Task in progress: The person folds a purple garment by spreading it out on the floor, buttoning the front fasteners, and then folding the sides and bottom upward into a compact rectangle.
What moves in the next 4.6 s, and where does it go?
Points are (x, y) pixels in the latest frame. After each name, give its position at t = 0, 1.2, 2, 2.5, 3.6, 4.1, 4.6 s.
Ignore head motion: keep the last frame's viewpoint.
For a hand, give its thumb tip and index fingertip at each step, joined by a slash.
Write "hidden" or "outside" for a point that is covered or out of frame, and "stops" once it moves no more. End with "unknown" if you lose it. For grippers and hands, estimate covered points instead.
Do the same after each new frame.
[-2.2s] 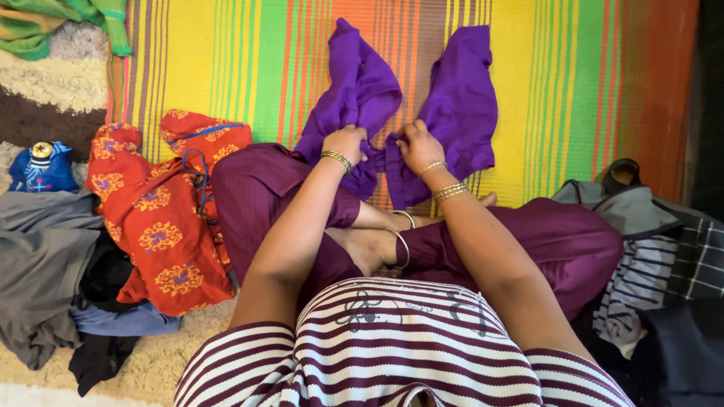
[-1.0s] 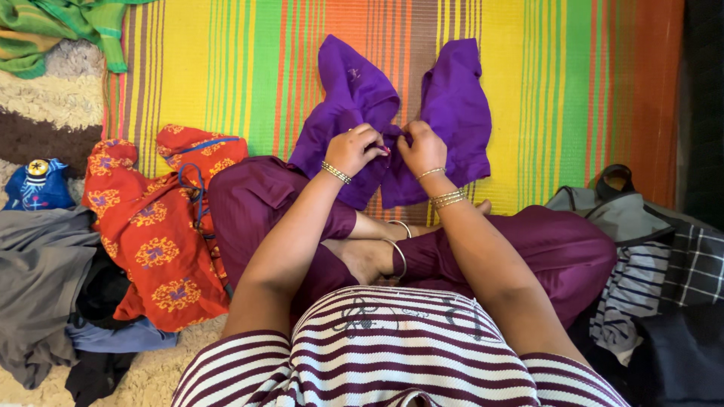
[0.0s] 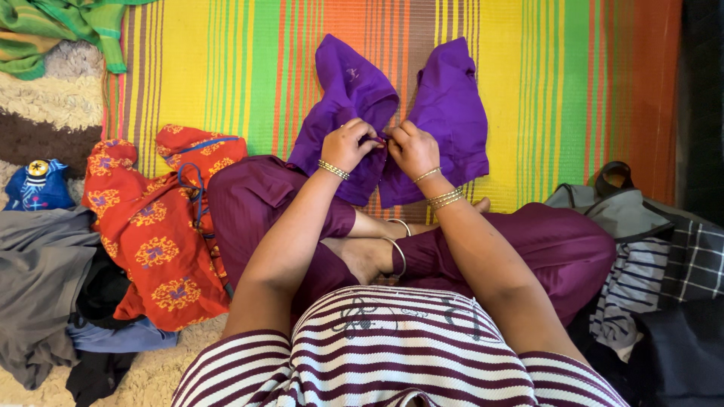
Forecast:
left hand: (380, 144)/(369, 136) (381, 144)/(369, 136) (378, 136)/(373, 129) (378, 136)/(374, 131) (378, 139)/(369, 131) (378, 137)/(370, 132) (369, 129)/(360, 126)

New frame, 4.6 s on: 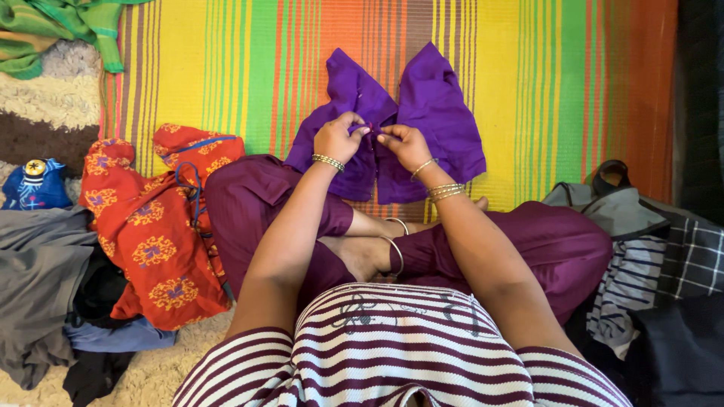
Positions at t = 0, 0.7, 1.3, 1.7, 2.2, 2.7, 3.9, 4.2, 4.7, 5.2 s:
left hand: (368, 128)/(359, 124) (380, 156)/(377, 142) (376, 146)/(374, 140) (383, 144)/(385, 140) (380, 147)/(377, 144) (375, 147)/(374, 140) (382, 146)/(373, 143) (381, 146)/(373, 140) (373, 143)/(371, 141) (376, 141)/(372, 140)
right hand: (381, 139)/(381, 133) (398, 138)/(403, 136) (393, 153)/(394, 137) (395, 148)/(391, 138) (398, 146)/(394, 138) (400, 146)/(397, 138) (418, 132)/(417, 100) (406, 135)/(405, 114) (392, 147)/(396, 129) (389, 147)/(398, 138)

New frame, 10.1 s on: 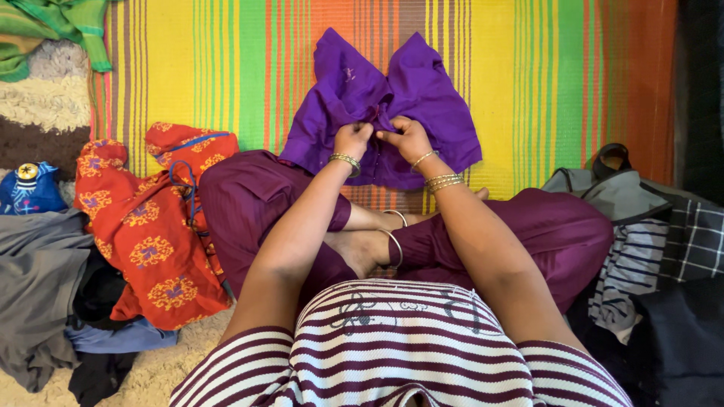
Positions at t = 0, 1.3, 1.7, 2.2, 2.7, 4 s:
left hand: (369, 124)/(369, 134) (376, 124)/(364, 122) (370, 124)/(364, 121) (377, 146)/(372, 140) (377, 141)/(375, 135) (379, 144)/(377, 144)
right hand: (379, 136)/(383, 133) (388, 125)/(390, 125) (389, 146)/(397, 139) stops

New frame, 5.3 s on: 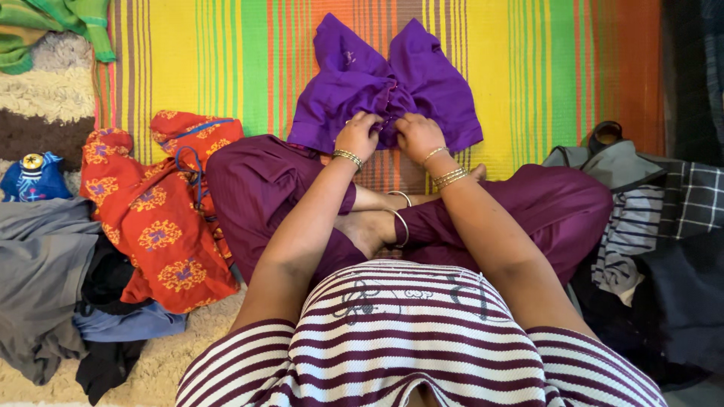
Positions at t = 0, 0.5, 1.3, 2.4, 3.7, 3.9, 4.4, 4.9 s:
left hand: (374, 132)/(380, 121) (370, 130)/(380, 121) (372, 121)/(375, 112) (372, 121)/(377, 118) (376, 124)/(379, 117) (372, 110)/(369, 101) (371, 108)/(370, 102) (371, 115)/(377, 110)
right hand: (401, 135)/(400, 128) (400, 127)/(401, 122) (398, 129)/(392, 120) (398, 125)/(389, 117) (406, 122)/(398, 110) (404, 117)/(401, 99) (396, 117)/(390, 108) (398, 117)/(394, 110)

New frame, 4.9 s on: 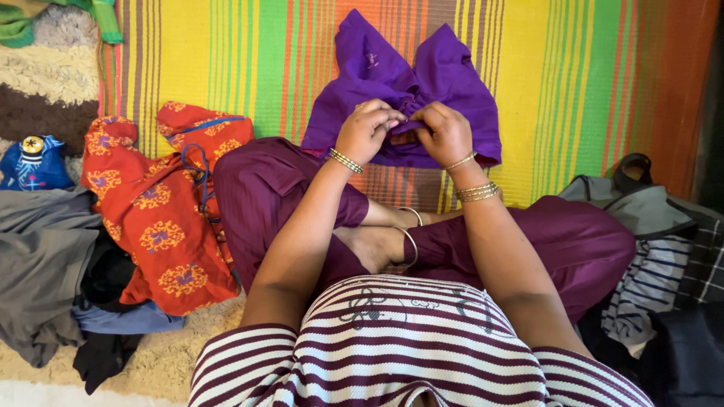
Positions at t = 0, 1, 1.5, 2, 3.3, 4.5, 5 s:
left hand: (394, 121)/(401, 117) (388, 126)/(396, 126) (397, 131)/(389, 100) (396, 122)/(397, 116) (395, 117)/(397, 110) (388, 111)/(388, 104) (392, 122)/(394, 116)
right hand: (421, 126)/(418, 119) (417, 131)/(422, 128) (422, 118)/(425, 107) (409, 133)/(411, 123) (410, 127)/(410, 120) (416, 120)/(415, 114) (404, 126)/(407, 118)

